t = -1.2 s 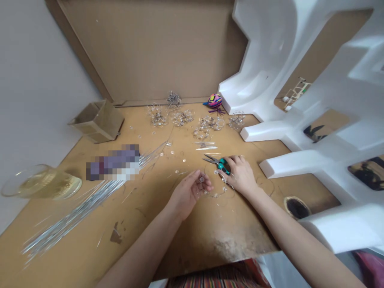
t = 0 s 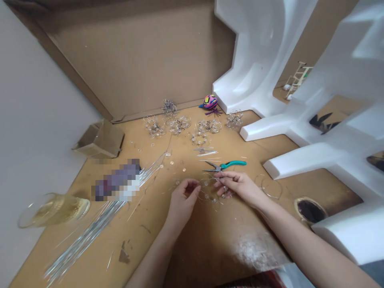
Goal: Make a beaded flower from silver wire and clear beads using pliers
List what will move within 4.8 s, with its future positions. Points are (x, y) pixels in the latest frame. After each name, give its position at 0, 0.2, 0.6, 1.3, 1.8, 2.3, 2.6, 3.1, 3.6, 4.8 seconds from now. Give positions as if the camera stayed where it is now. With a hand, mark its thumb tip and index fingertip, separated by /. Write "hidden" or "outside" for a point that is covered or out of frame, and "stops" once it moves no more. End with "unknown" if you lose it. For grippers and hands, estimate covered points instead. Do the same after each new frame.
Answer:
left hand: (200, 187)/(199, 186) (199, 187)/(201, 182) (202, 188)/(201, 181) (209, 201)/(205, 174) (215, 205)/(205, 177) (211, 200)/(203, 176) (212, 204)/(202, 175) (216, 206)/(201, 174) stops
right hand: (220, 179)/(214, 176) (222, 180)/(214, 176) (220, 180)/(213, 176) (225, 173)/(218, 170) stops

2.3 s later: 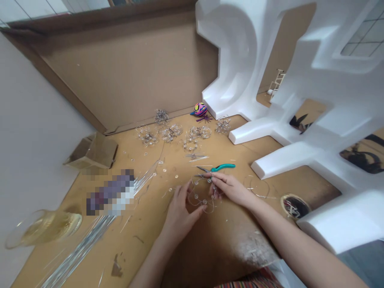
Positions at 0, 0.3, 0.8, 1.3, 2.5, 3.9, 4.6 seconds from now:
looped wire flower with clear beads: (203, 194) (204, 194) (204, 195) (203, 195) (203, 194) (205, 193) (197, 199)
left hand: (202, 205)/(193, 182) (203, 208)/(192, 180) (207, 211)/(191, 180) (207, 209)/(192, 180) (208, 210)/(192, 180) (203, 204)/(199, 187) (194, 194)/(202, 191)
right hand: (211, 179)/(202, 177) (213, 178)/(206, 177) (212, 179)/(205, 177) (212, 178)/(204, 177) (212, 178)/(204, 176) (215, 176)/(206, 175) (208, 214)/(199, 176)

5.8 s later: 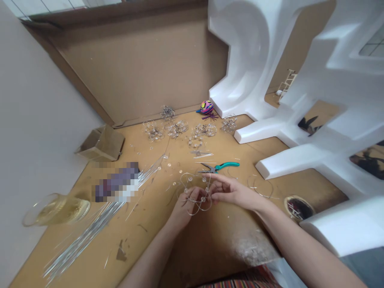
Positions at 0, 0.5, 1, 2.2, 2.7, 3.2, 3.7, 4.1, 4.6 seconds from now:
looped wire flower with clear beads: (197, 193) (197, 193) (199, 192) (198, 192) (198, 195) (196, 193) (202, 201) (204, 192) (206, 189)
left hand: (202, 188)/(210, 199) (204, 191)/(212, 201) (204, 204)/(207, 202) (210, 216)/(209, 205) (211, 219)/(206, 207) (209, 210)/(203, 206) (215, 221)/(207, 215) (211, 209)/(208, 201) (206, 202)/(206, 188)
right hand: (213, 198)/(202, 177) (212, 201)/(205, 181) (214, 200)/(205, 178) (216, 206)/(202, 177) (213, 209)/(211, 200) (209, 208)/(207, 174) (214, 217)/(200, 180) (212, 209)/(202, 174) (210, 203)/(205, 169)

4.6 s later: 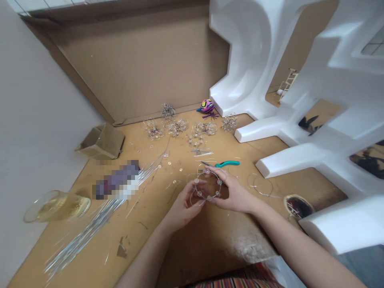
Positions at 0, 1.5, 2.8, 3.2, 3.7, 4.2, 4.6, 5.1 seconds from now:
looped wire flower with clear beads: (206, 186) (204, 188) (207, 191) (204, 198) (203, 191) (206, 194) (205, 200) (206, 202)
left hand: (206, 199)/(207, 185) (201, 188)/(197, 187) (200, 191)/(205, 183) (196, 185)/(203, 185) (196, 182)/(198, 186) (199, 185)/(200, 188) (198, 188)/(199, 194) (191, 183)/(195, 186)
right hand: (210, 200)/(206, 167) (208, 210)/(206, 165) (212, 206)/(203, 170) (214, 209)/(201, 173) (215, 192)/(205, 172) (211, 189)/(206, 177) (212, 184)/(207, 180) (205, 162)/(206, 158)

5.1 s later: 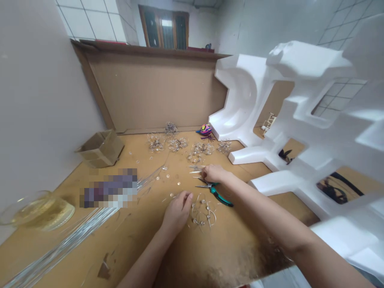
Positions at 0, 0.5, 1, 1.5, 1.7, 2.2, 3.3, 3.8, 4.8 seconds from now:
teal-handled needle-nose pliers: (212, 187) (212, 187) (212, 187) (212, 187) (212, 187) (212, 187) (229, 167) (235, 197) (239, 198)
short silver wire piece: (197, 172) (201, 178) (212, 190) (214, 193) (215, 196) (216, 205) (203, 198) (207, 203) (209, 206)
left hand: (192, 194)/(194, 199) (191, 190)/(197, 188) (208, 193)/(207, 199) (213, 196)/(210, 198) (213, 197)/(209, 198) (218, 205)/(216, 208) (204, 196)/(203, 202) (206, 199)/(204, 205) (209, 200)/(206, 205)
right hand: (203, 178)/(203, 175) (207, 182)/(205, 183) (223, 193)/(218, 195) (220, 198)/(218, 196) (222, 203)/(220, 200) (216, 210)/(219, 205) (235, 183)/(229, 177) (243, 192)/(240, 185) (257, 201)/(251, 198)

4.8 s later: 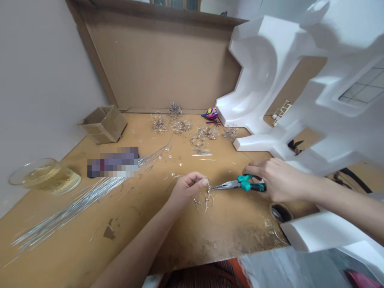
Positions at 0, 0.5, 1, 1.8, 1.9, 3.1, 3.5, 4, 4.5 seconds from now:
teal-handled needle-nose pliers: (239, 183) (249, 181) (241, 181) (228, 182) (227, 182) (226, 183) (230, 190) (237, 176) (225, 177)
short silver wire piece: (209, 186) (207, 187) (204, 178) (201, 179) (201, 179) (201, 181) (206, 187) (199, 176) (205, 181)
left hand: (210, 181)/(206, 185) (208, 185)/(204, 188) (204, 176)/(199, 185) (203, 174)/(197, 184) (204, 174)/(198, 183) (204, 177)/(197, 185) (206, 187)/(202, 195) (200, 172)/(195, 180) (207, 182)/(204, 188)
right hand: (260, 186)/(253, 183) (272, 183)/(266, 183) unknown

